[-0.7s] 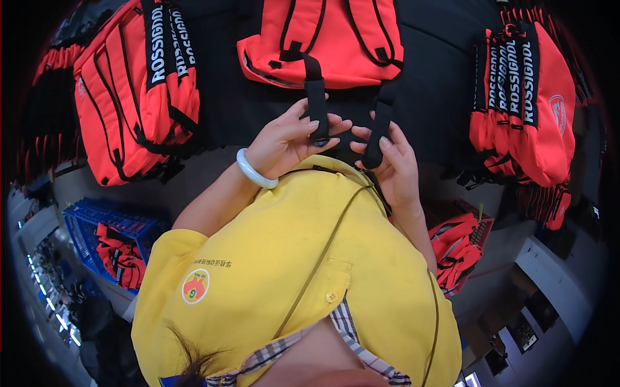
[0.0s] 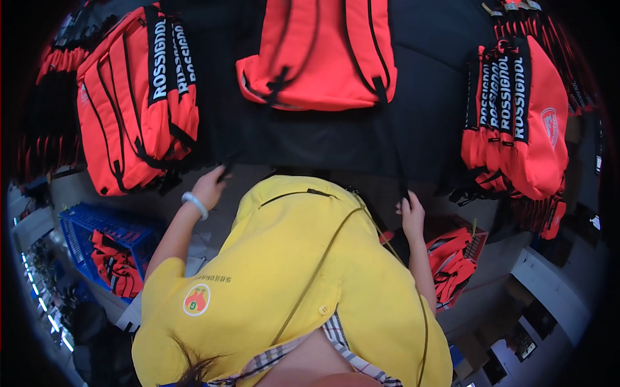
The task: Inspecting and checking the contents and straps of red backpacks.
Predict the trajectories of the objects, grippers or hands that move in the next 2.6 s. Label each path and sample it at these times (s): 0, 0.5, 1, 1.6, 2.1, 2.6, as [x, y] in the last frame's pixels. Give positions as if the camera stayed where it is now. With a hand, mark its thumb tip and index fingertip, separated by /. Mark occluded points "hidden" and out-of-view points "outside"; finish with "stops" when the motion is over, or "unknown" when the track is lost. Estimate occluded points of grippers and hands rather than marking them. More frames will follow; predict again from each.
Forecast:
red backpack with black straps: [325, 46] [326, 57] [331, 71] [331, 76] [330, 74] [383, 13]
left hand: [220, 185]/[225, 170] [271, 125]/[272, 114] [250, 119]/[246, 99] [275, 128]/[271, 114] [264, 120]/[247, 101] [308, 144]/[311, 129]
right hand: [404, 203]/[403, 192] [383, 125]/[373, 129] [376, 140]/[371, 150] [384, 158]/[378, 166] [393, 129]/[385, 130] [379, 67]/[382, 77]

